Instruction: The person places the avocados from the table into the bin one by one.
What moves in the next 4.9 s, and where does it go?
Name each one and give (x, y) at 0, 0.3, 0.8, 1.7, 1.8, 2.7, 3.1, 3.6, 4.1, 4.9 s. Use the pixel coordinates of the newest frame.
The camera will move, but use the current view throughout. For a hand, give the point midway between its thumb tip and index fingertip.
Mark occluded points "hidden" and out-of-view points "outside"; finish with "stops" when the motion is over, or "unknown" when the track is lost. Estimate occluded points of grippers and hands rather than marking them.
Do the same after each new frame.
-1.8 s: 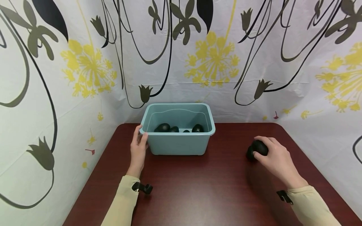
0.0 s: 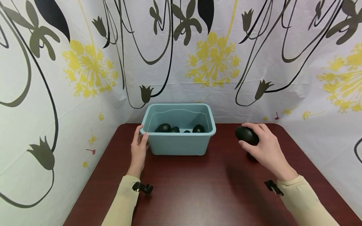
dark green avocado: (247, 136) (245, 133) (231, 127) (221, 118) (220, 117) (207, 102) (202, 92) (196, 86) (190, 87) (187, 97)
right hand: (245, 133) (243, 130) (231, 127) (223, 119) (222, 118) (208, 102) (204, 91) (198, 85) (189, 86) (186, 96)

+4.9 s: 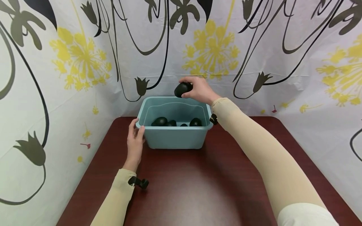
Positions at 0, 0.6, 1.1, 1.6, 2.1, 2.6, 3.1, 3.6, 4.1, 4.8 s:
dark green avocado: (183, 90) (183, 124) stops
right hand: (183, 89) (186, 89) (193, 87) (198, 88) (205, 94) (215, 99) (227, 106) (235, 116) (242, 126) (249, 137)

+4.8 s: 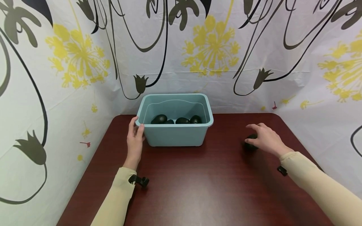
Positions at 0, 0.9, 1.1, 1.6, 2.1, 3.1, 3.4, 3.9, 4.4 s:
dark green avocado: (252, 143) (253, 142) (253, 143) (254, 142) (255, 140) stops
right hand: (249, 134) (253, 141) (255, 141) (254, 141) (255, 139) (255, 137) stops

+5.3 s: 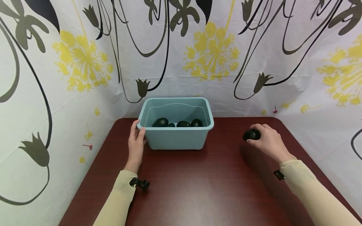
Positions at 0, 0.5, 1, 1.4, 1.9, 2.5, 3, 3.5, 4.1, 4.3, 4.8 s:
dark green avocado: (252, 136) (246, 133) (241, 131) (237, 130) (234, 128) (229, 126) (223, 123) (218, 122) (211, 118) (210, 116) (201, 113)
right hand: (252, 135) (246, 133) (241, 130) (239, 128) (237, 127) (231, 125) (225, 123) (219, 122) (214, 117) (211, 115) (203, 112)

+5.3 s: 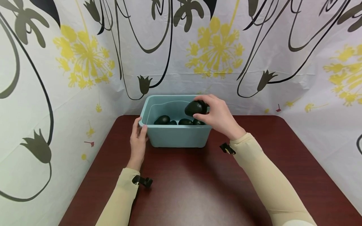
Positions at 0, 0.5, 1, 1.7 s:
dark green avocado: (196, 109) (187, 110) (182, 112) (179, 110)
right hand: (197, 108) (187, 109) (182, 111) (179, 109)

